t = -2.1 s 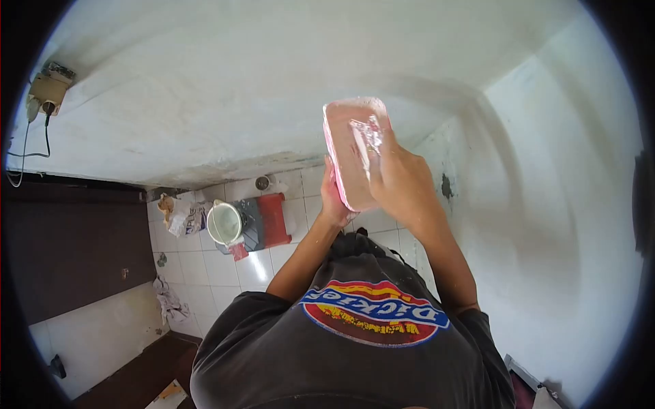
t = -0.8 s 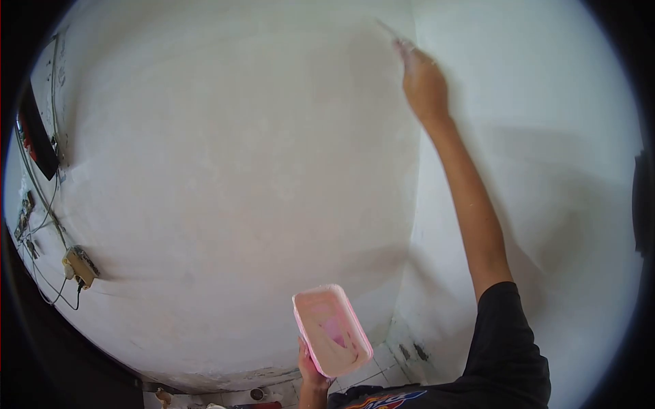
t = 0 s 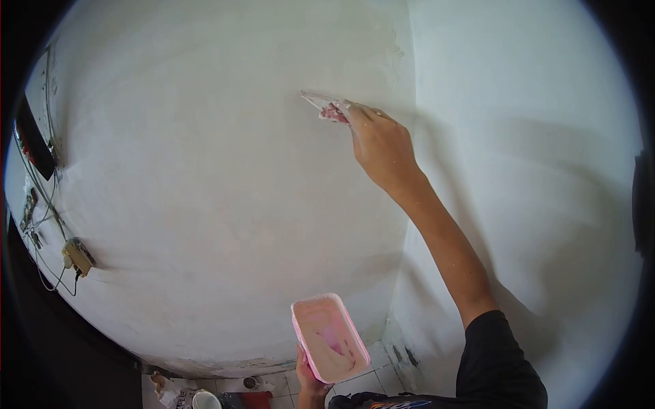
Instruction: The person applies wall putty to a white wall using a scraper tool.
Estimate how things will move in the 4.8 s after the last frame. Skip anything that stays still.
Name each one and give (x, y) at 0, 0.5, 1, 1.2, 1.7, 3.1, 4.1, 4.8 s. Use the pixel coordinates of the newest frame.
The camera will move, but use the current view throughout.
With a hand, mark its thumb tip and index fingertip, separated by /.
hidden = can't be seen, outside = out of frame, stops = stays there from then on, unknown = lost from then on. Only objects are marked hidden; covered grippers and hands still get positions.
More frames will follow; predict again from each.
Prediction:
pink plastic putty tub: (330, 337) (326, 339) (323, 339) (323, 339) (323, 343) (313, 380) (318, 367) (321, 358)
red putty scraper: (330, 107) (356, 99) (352, 95) (382, 108) (377, 165) (371, 315) (354, 345) (375, 354)
left hand: (296, 346)/(320, 333) (293, 348)/(313, 335) (291, 347)/(313, 336) (290, 346)/(311, 333) (289, 352)/(308, 337) (283, 394)/(296, 377) (299, 366)/(307, 354) (299, 364)/(314, 354)
right hand: (361, 124)/(347, 109) (376, 124)/(374, 109) (364, 116)/(365, 108) (381, 117)/(382, 111) (380, 174)/(378, 164) (383, 320)/(384, 313) (360, 334)/(354, 327) (385, 348)/(373, 341)

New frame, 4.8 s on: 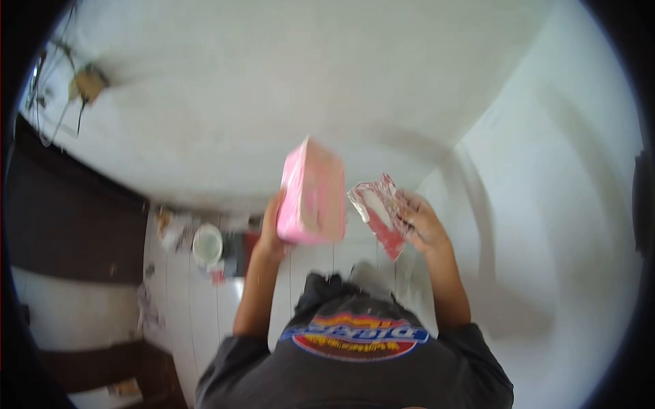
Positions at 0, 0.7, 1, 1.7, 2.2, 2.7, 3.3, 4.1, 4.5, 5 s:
pink plastic putty tub: (311, 194) (351, 191) (345, 192) (341, 191) (340, 190) (341, 187) (339, 189) (343, 187) (340, 188) (336, 192)
red putty scraper: (381, 212) hidden outside hidden outside hidden hidden outside outside outside
left hand: (281, 191)/(305, 187) (310, 195)/(335, 182) (303, 199)/(328, 186) (297, 195)/(325, 183) (295, 194)/(322, 181) (298, 193)/(326, 180) (296, 195)/(324, 182) (299, 191)/(327, 178) (298, 194)/(324, 182) (295, 199)/(319, 187)

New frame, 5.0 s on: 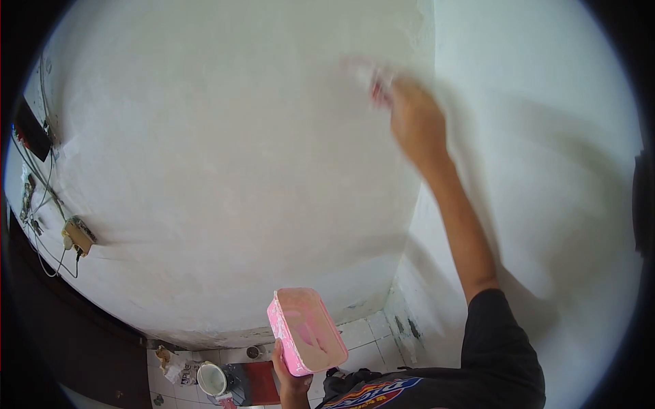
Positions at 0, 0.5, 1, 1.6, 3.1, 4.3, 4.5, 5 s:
pink plastic putty tub: (306, 331) (307, 332) (305, 336) (305, 333) (289, 320) (247, 338) (247, 332) (260, 327)
red putty scraper: (375, 79) (382, 138) (356, 118) (352, 171) (344, 281) (285, 315) (295, 341) (330, 332)
left hand: (276, 344)/(293, 329) (276, 343)/(295, 328) (275, 347)/(294, 331) (273, 346)/(291, 330) (262, 340)/(273, 319) (224, 346)/(242, 333) (224, 339)/(241, 328) (235, 335)/(254, 327)
right hand: (399, 102)/(388, 80) (401, 152)/(386, 133) (382, 129)/(366, 113) (368, 183)/(360, 165) (361, 295)/(350, 287) (289, 301)/(284, 285) (294, 330)/(288, 318) (336, 319)/(328, 311)

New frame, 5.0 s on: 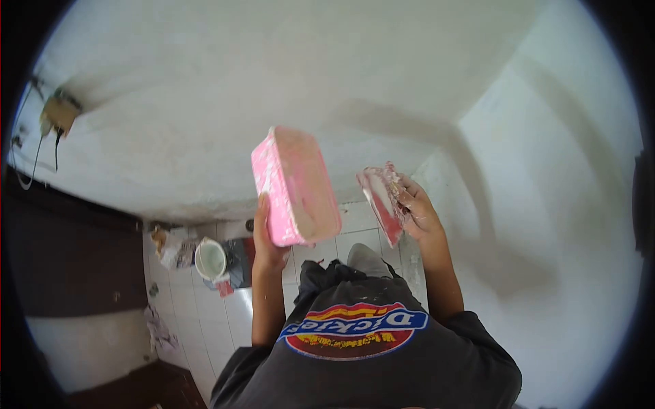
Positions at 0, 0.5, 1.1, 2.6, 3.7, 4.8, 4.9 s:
pink plastic putty tub: (296, 187) (330, 181) (328, 179) (322, 180) (315, 158) (280, 181) (277, 184)
red putty scraper: (385, 201) (497, 117) (458, 57) (506, 20) (405, 93) (349, 141) (347, 144)
left hand: (262, 199)/(285, 187) (288, 187)/(318, 178) (290, 189)/(313, 179) (282, 194)/(302, 180) (278, 189)/(295, 163) (254, 221)/(262, 191) (251, 222)/(261, 191)
right hand: (398, 186)/(386, 174) (503, 129)/(495, 121) (456, 72)/(462, 57) (488, 33)/(504, 19) (426, 104)/(411, 95) (360, 166)/(341, 158) (358, 170)/(341, 158)

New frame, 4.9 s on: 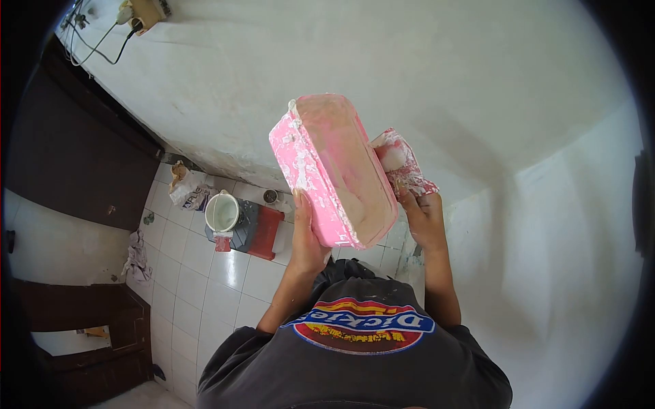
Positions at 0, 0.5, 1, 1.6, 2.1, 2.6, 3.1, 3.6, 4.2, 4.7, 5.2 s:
pink plastic putty tub: (332, 172) (309, 174) (304, 182) (299, 173) (297, 174) (290, 171) (296, 176) (315, 176) (326, 179) (316, 194) (314, 199)
red putty scraper: (400, 164) (394, 154) (376, 155) (364, 162) (350, 172) (380, 150) (358, 170) (343, 216) (405, 205) (454, 207) (458, 174)
left hand: (299, 194)/(314, 172) (269, 195)/(291, 175) (269, 190)/(291, 178) (268, 191)/(287, 175) (265, 191)/(286, 176) (258, 190)/(280, 174) (268, 174)/(289, 169) (289, 167)/(306, 169) (294, 173)/(316, 175) (289, 190)/(306, 188) (286, 191)/(303, 191)
right hand: (401, 188)/(390, 173) (407, 158)/(413, 153) (394, 145)/(398, 132) (363, 186)/(372, 168) (334, 209)/(339, 180) (390, 161)/(397, 145) (371, 164)/(368, 143) (349, 201)/(344, 189) (412, 211)/(407, 194) (450, 218)/(452, 211) (448, 180)/(458, 176)

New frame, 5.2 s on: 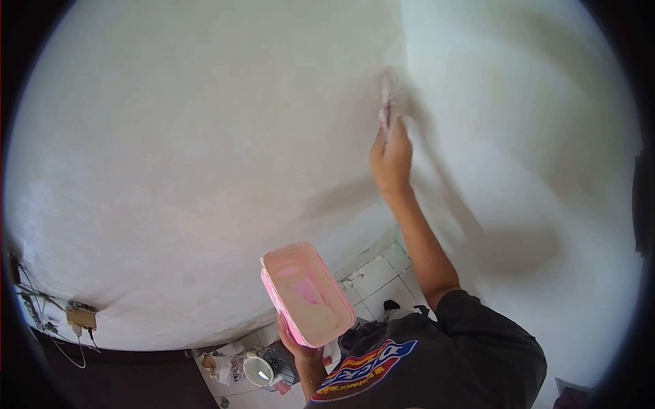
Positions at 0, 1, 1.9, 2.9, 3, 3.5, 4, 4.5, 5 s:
pink plastic putty tub: (307, 294) (301, 295) (300, 295) (301, 294) (301, 294) (299, 297) (301, 296) (296, 297) (274, 308)
red putty scraper: (387, 102) (330, 110) (320, 98) (328, 108) (345, 89) (297, 136) (267, 142) (274, 153) (183, 127)
left hand: (273, 318)/(289, 299) (270, 317)/(288, 296) (271, 319)/(286, 300) (267, 320)/(286, 298) (267, 320)/(286, 299) (273, 320)/(286, 300) (265, 320)/(284, 299) (272, 323)/(283, 301) (251, 334)/(262, 312)
right hand: (388, 121)/(390, 105) (348, 137)/(352, 100) (322, 127)/(310, 88) (347, 113)/(335, 123) (362, 103)/(348, 107) (324, 162)/(304, 128) (302, 170)/(280, 136) (297, 167)/(282, 145) (199, 152)/(184, 121)

